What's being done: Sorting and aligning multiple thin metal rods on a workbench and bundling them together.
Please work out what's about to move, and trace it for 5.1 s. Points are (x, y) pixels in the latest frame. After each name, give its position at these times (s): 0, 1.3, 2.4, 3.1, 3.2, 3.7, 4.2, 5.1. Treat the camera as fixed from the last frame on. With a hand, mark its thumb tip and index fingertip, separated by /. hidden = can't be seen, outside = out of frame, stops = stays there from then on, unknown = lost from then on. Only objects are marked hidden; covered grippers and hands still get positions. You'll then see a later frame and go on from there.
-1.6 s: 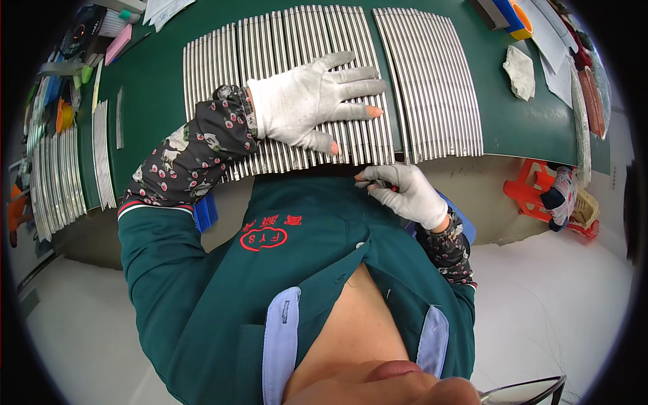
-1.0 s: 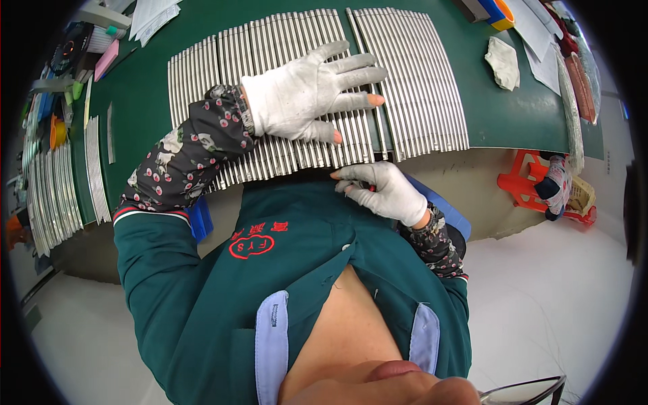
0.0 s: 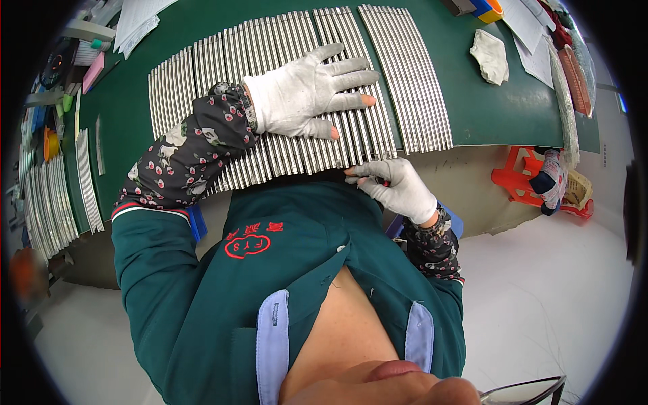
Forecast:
row of thin metal rods: (298, 93) (308, 79) (179, 87) (114, 132) (112, 139) (116, 151) (116, 156) (119, 194)
red-handled utility knife: (381, 182) (513, 124) (452, 72) stops
left hand: (337, 147)/(375, 98) (404, 191)/(454, 173) (165, 130)/(165, 70) (88, 180)/(77, 145) (94, 186)/(81, 153) (98, 206)/(87, 168) (116, 208)/(107, 173) (132, 234)/(115, 202)
right hand: (357, 181)/(349, 172) (470, 79)/(480, 72) (250, 144)/(227, 81) (137, 163)/(115, 149) (134, 172)/(110, 165) (111, 110)/(106, 86) (114, 150)/(99, 130) unknown

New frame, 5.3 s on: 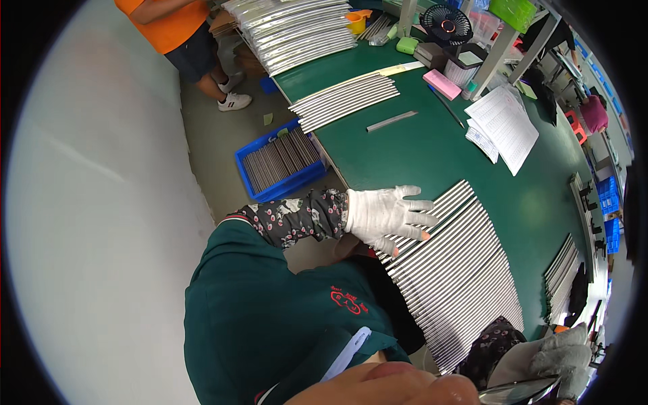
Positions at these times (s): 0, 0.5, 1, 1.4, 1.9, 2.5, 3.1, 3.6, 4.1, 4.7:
row of thin metal rods: (454, 271) (477, 263) (477, 264) (481, 266) (484, 272) (482, 267) (480, 265) (491, 282) (490, 286) (488, 277)
red-handled utility knife: (508, 383) (508, 383) (508, 383) (508, 383) (508, 383) (508, 383) (508, 383) (508, 383) (508, 390) (540, 327)
left hand: (392, 257)/(428, 237) (413, 273)/(445, 246) (411, 280)/(454, 266) (413, 279)/(447, 268) (417, 284)/(448, 273) (419, 273)/(454, 262) (421, 271)/(455, 256) (444, 273)/(475, 252) (438, 268)/(467, 252) (440, 268)/(466, 241)
right hand: (550, 342)/(574, 339) (534, 332)/(560, 306) (478, 216)/(491, 197) (454, 233)/(463, 208) (447, 307)/(467, 269) unknown

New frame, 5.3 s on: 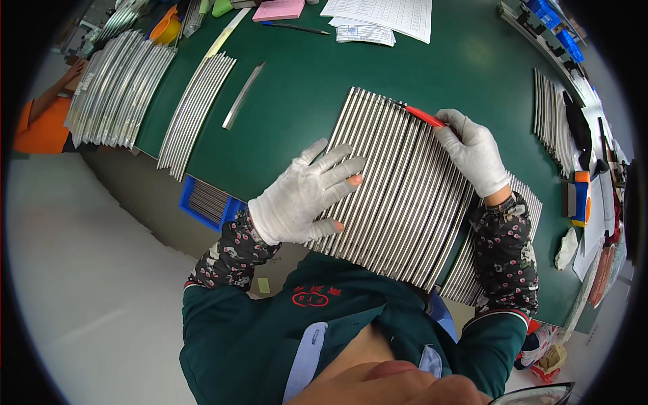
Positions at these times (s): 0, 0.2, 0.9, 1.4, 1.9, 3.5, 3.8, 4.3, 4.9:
red-handled utility knife: (421, 115) (419, 114) (439, 89) (416, 113) (416, 103) (535, 190) stops
left hand: (350, 234)/(370, 173) (349, 233)/(369, 172) (347, 228)/(363, 171) (347, 228)/(363, 171) (347, 229)/(363, 172) (338, 231)/(359, 168) (344, 237)/(371, 178) (347, 241)/(375, 184) (368, 272)/(405, 223)
right hand: (436, 128)/(436, 116) (434, 126)/(435, 114) (443, 113)/(447, 99) (431, 125)/(432, 111) (437, 116)/(438, 102) (533, 203)/(539, 195) stops

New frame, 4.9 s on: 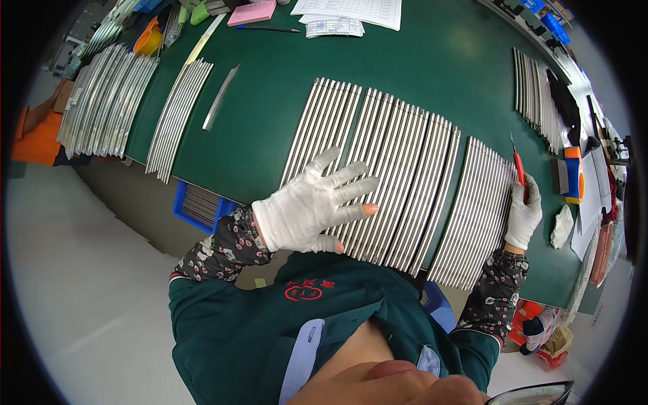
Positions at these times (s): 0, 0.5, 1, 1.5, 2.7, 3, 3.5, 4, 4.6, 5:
row of thin metal rods: (400, 182) (405, 184) (410, 186) (409, 186) (429, 195) stops
red-handled utility knife: (518, 165) (518, 167) (518, 166) (518, 167) (552, 216) (544, 215) (547, 218) (560, 231) stops
left hand: (349, 259)/(384, 208) (332, 249)/(364, 198) (383, 266)/(429, 231) (373, 264)/(407, 221) (418, 263)/(459, 242) (419, 263)/(469, 239) (459, 272)/(490, 256) (501, 275)/(525, 261) (456, 286)/(492, 269) (468, 288)/(495, 271)
right hand: (517, 181)/(523, 174) (517, 181)/(522, 174) (516, 182)/(522, 173) (516, 182)/(521, 172) (547, 227)/(545, 221) (540, 228)/(540, 221) (542, 231)/(541, 225) (552, 242)/(552, 232) stops

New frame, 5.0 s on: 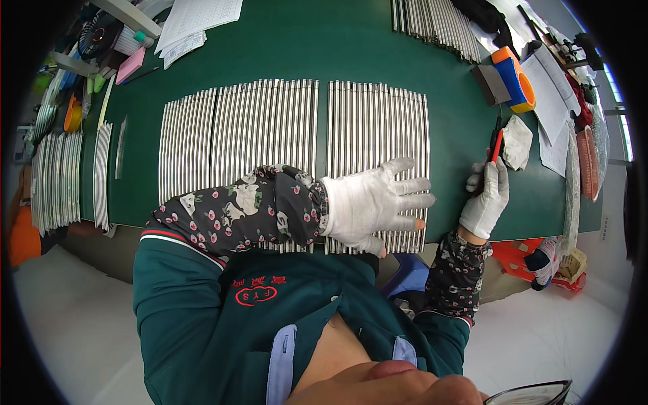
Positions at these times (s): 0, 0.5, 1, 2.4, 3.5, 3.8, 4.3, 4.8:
row of thin metal rods: (294, 164) (296, 165) (299, 166) (293, 177) (293, 171) stops
red-handled utility knife: (496, 144) (497, 143) (498, 147) (470, 175) stops
left hand: (380, 254)/(417, 224) (385, 179)/(419, 149) (397, 170)/(427, 141) (298, 202)/(322, 151) (327, 219)/(362, 174) (318, 219)/(358, 178) (314, 223)/(355, 181) (326, 222)/(364, 180)
right hand: (491, 161)/(488, 152) (492, 161)/(489, 152) (492, 161)/(488, 151) (403, 190)/(414, 149) (406, 188)/(416, 148) (394, 190)/(401, 149) (373, 195)/(380, 149) (380, 197)/(388, 151)

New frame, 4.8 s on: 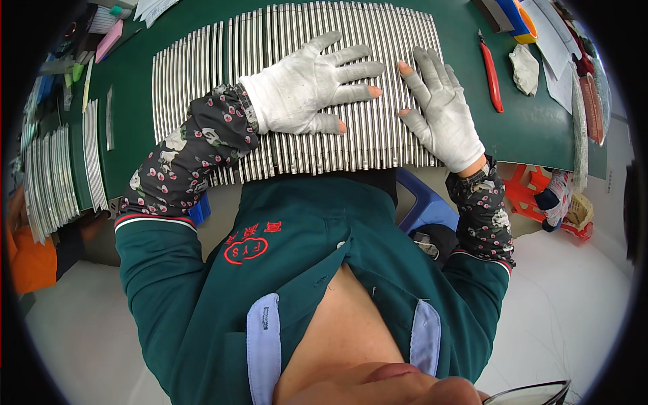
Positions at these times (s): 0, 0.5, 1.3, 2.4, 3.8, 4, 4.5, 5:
red-handled utility knife: (491, 74) (491, 74) (491, 74) (491, 74) (491, 74) (486, 66) (481, 103) (431, 172)
left hand: (346, 136)/(381, 90) (357, 134)/(389, 88) (366, 209)/(402, 183) (323, 84)/(352, 42) (343, 131)/(376, 87) (335, 134)/(369, 87) (338, 134)/(373, 88) (345, 130)/(379, 88)
right hand: (399, 108)/(402, 60) (407, 108)/(410, 60) (445, 98)/(446, 58) (429, 101)/(433, 63) (451, 84)/(463, 57) (485, 71)/(509, 67) (498, 120)/(496, 111) (452, 182)/(458, 171)

